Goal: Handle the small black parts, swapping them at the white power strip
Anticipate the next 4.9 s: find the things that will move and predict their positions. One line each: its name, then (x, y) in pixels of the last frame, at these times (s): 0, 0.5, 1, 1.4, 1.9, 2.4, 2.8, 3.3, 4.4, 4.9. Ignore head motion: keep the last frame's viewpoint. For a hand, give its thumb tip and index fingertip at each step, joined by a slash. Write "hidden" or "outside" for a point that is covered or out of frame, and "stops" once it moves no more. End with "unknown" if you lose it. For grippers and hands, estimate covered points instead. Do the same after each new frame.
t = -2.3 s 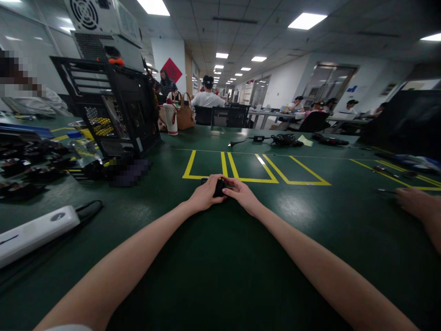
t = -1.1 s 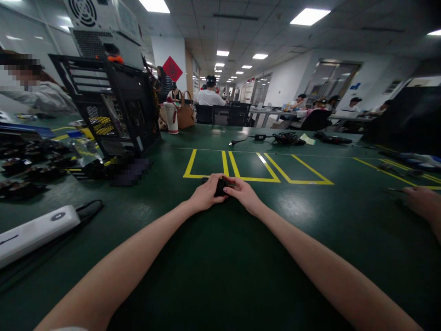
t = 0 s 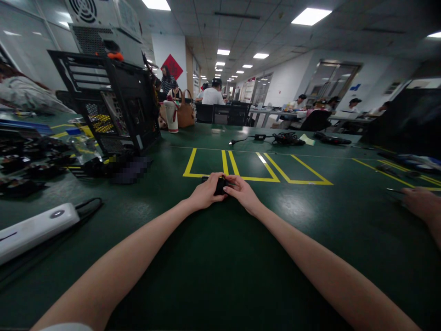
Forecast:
small black plastic part: (220, 186) (221, 186) (220, 185) (219, 186) (220, 186) (219, 186) (220, 186) (214, 183) (125, 281) hidden
left hand: (226, 197)/(226, 177) (225, 196)/(226, 176) (225, 195)/(225, 176) (225, 196)/(225, 176) (225, 196)/(225, 176) (223, 197)/(225, 176) (226, 196)/(225, 175) (222, 191)/(218, 177) (129, 321)/(163, 286) unknown
right hand: (226, 189)/(226, 179) (225, 191)/(225, 179) (225, 189)/(224, 178) (225, 190)/(225, 179) (225, 189)/(226, 180) (226, 192)/(227, 181) (227, 189)/(228, 181) (228, 197)/(229, 182) outside/(127, 252) (215, 215)/(211, 203)

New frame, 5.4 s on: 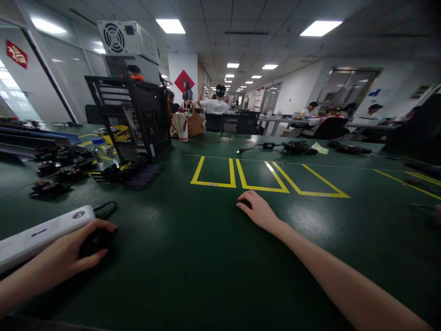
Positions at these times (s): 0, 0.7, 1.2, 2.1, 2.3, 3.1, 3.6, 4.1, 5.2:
right hand: (241, 205)/(239, 202) (240, 194)/(239, 191) (238, 199)/(239, 191) stops

